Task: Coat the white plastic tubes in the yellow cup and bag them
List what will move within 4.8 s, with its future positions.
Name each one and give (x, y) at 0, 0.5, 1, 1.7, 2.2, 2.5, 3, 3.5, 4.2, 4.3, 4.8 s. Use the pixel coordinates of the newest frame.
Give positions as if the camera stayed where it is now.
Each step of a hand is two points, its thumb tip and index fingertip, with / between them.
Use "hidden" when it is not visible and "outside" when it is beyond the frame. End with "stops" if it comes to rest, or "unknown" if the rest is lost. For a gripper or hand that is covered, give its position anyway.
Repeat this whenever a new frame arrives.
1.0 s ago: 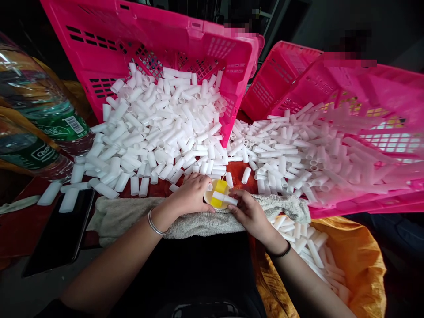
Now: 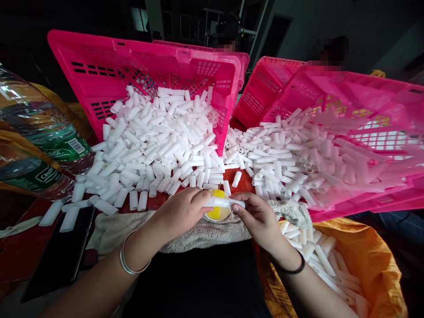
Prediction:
small paper cup: (217, 208) (217, 208) (217, 208) (217, 208) (214, 208) (212, 209) (209, 212) stops
long white plastic tube: (229, 203) (238, 243) hidden hidden hidden hidden hidden hidden hidden hidden hidden
short white plastic cap: (209, 202) (228, 246) hidden hidden hidden hidden hidden hidden hidden hidden hidden
long white plastic tube: hidden hidden hidden (233, 199) (223, 199) (220, 200) (218, 207) (215, 215) (214, 219) (224, 212) (232, 217)
short white plastic cap: hidden (176, 204) (177, 203) (171, 212) (202, 205) (203, 202) (200, 203) (198, 203) (197, 202) (198, 203) (221, 219)
left hand: (209, 205)/(210, 197) (228, 249)/(227, 256) (187, 215)/(195, 203) (176, 215)/(179, 205) (209, 227)/(205, 202) (211, 230)/(209, 197) (205, 233)/(207, 199) (204, 231)/(205, 199) (203, 231)/(204, 201) (202, 223)/(203, 200) (214, 217)/(215, 209)
right hand: (232, 205)/(232, 201) (240, 226)/(241, 242) unknown

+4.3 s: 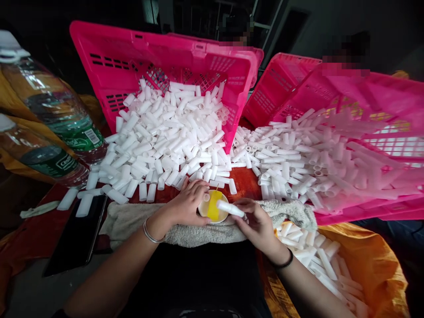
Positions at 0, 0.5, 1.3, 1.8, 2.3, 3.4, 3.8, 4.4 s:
long white plastic tube: (231, 208) (240, 213) hidden hidden hidden hidden hidden hidden
short white plastic cap: (206, 198) (230, 214) hidden hidden hidden hidden hidden hidden
long white plastic tube: hidden hidden hidden hidden hidden (221, 198) (221, 203) (219, 210)
short white plastic cap: hidden hidden (191, 200) (172, 202) (184, 205) (201, 201) stops
left hand: (207, 217)/(210, 195) (222, 213)/(223, 204) (185, 201)/(194, 198) (175, 205)/(178, 196) (188, 207)/(190, 206) (208, 225)/(209, 194) stops
right hand: (235, 215)/(236, 212) (239, 213)/(235, 210) (280, 195)/(279, 202) (253, 189)/(252, 189) (262, 181)/(259, 182) (227, 203)/(219, 197) (226, 208)/(220, 202) (226, 216)/(219, 211)

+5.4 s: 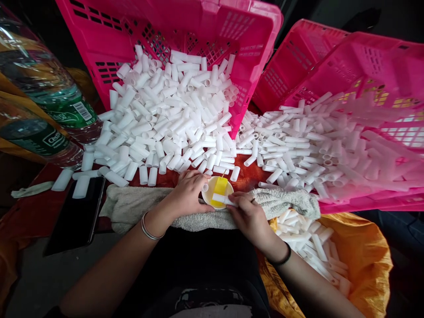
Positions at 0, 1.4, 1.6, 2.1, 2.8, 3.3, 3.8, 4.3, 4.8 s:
long white plastic tube: (225, 200) (312, 247) hidden hidden hidden hidden hidden hidden hidden
short white plastic cap: (205, 187) (296, 243) hidden hidden hidden hidden hidden hidden hidden
left hand: (213, 211)/(212, 180) (228, 228)/(229, 194) (211, 208)/(210, 171) (213, 210)/(211, 174) (213, 213)/(211, 172) (213, 211)/(212, 174) (212, 210)/(211, 169) (210, 210)/(211, 172) (203, 172)/(208, 173)
right hand: (230, 204)/(226, 200) (303, 233)/(306, 240) (259, 209)/(266, 184) (225, 178)/(220, 179) (227, 176)/(224, 178) (235, 171)/(230, 175) (244, 200)/(238, 206) (245, 193)/(240, 199) (222, 177)/(219, 178)

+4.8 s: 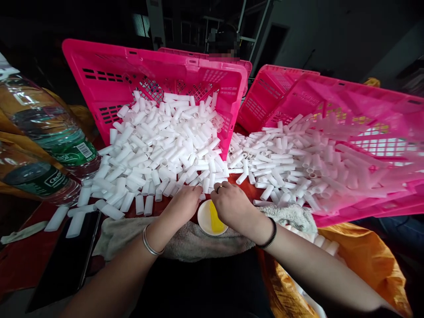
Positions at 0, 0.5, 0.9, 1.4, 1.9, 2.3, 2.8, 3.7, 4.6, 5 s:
small paper cup: (212, 219) (212, 219) (212, 219) (215, 217) (213, 219) (212, 219) (212, 219) (221, 220) stops
yellow sponge on a stick: (216, 218) (216, 216) (216, 216) (217, 217) (215, 219) (215, 219) (215, 217) (230, 222) stops
long white plastic tube: hidden hidden hidden (226, 205) (221, 208) (221, 210) (222, 210) (243, 229) hidden hidden
short white plastic cap: (201, 195) (190, 208) (191, 211) (203, 212) (199, 211) (200, 212) (199, 211) (227, 227) hidden hidden
short white plastic cap: hidden hidden hidden hidden hidden hidden hidden hidden (197, 191) (187, 206)
left hand: (198, 196)/(202, 196) (188, 210)/(194, 205) (191, 214)/(194, 208) (214, 242)/(207, 206) (210, 241)/(207, 203) (210, 241)/(208, 203) (209, 240)/(207, 203) (223, 228)/(227, 222) (201, 195)/(198, 195) (185, 209)/(190, 204)
right hand: (216, 200)/(214, 201) (245, 180)/(240, 177) (248, 177)/(249, 177) (235, 208)/(227, 200) (227, 210)/(221, 205) (228, 212)/(225, 211) (228, 210)/(226, 208) (245, 227)/(240, 227) (268, 193)/(263, 195) (235, 215)/(232, 210)

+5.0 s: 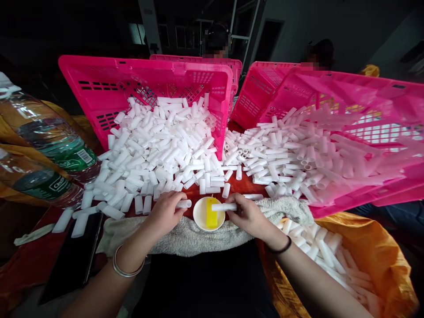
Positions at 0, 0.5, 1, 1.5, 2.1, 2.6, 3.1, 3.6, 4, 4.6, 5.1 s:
long white plastic tube: (224, 207) (218, 208) (218, 209) (219, 210) (223, 219) (258, 276) hidden hidden hidden hidden hidden
short white plastic cap: (184, 204) (199, 209) (197, 209) (196, 208) (213, 221) (247, 277) hidden hidden hidden hidden hidden
long white plastic tube: (252, 197) (252, 197) (252, 197) (252, 197) (252, 197) (252, 197) (246, 185) (216, 208) (215, 211) (215, 213) (220, 210)
left hand: (181, 206)/(187, 202) (208, 236)/(204, 200) (207, 235)/(203, 202) (206, 233)/(202, 201) (212, 225)/(211, 222) (248, 278)/(244, 270) (181, 193)/(184, 192) (182, 193)/(181, 192) (181, 197)/(183, 191) (207, 234)/(203, 199) (202, 216)/(201, 204)
right hand: (230, 210)/(226, 205) (223, 209)/(219, 207) (223, 210)/(220, 207) (226, 215)/(223, 215) (221, 213)/(224, 220) (263, 262)/(266, 272) (251, 185)/(247, 185) (221, 211)/(214, 203) (222, 213)/(216, 210) (222, 216)/(218, 213) (228, 214)/(228, 212)

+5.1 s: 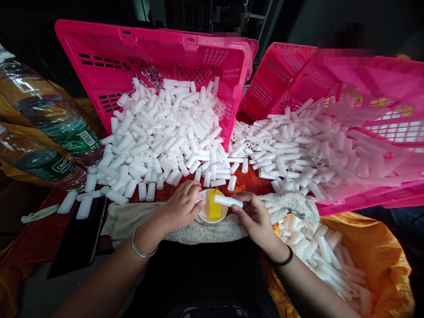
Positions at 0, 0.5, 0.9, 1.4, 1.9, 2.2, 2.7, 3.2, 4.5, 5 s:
long white plastic tube: (228, 201) (243, 222) hidden hidden hidden hidden hidden hidden hidden hidden
short white plastic cap: (201, 196) (228, 222) hidden hidden hidden hidden hidden hidden hidden hidden
left hand: (206, 206)/(205, 195) (225, 226)/(222, 228) (218, 214)/(220, 199) (174, 180)/(174, 176) (198, 201)/(197, 198) (213, 229)/(205, 192) (209, 226)/(204, 194) (209, 225)/(204, 193) (190, 198)/(192, 187) (178, 200)/(182, 194)
right hand: (234, 207)/(234, 204) (242, 211)/(242, 223) unknown

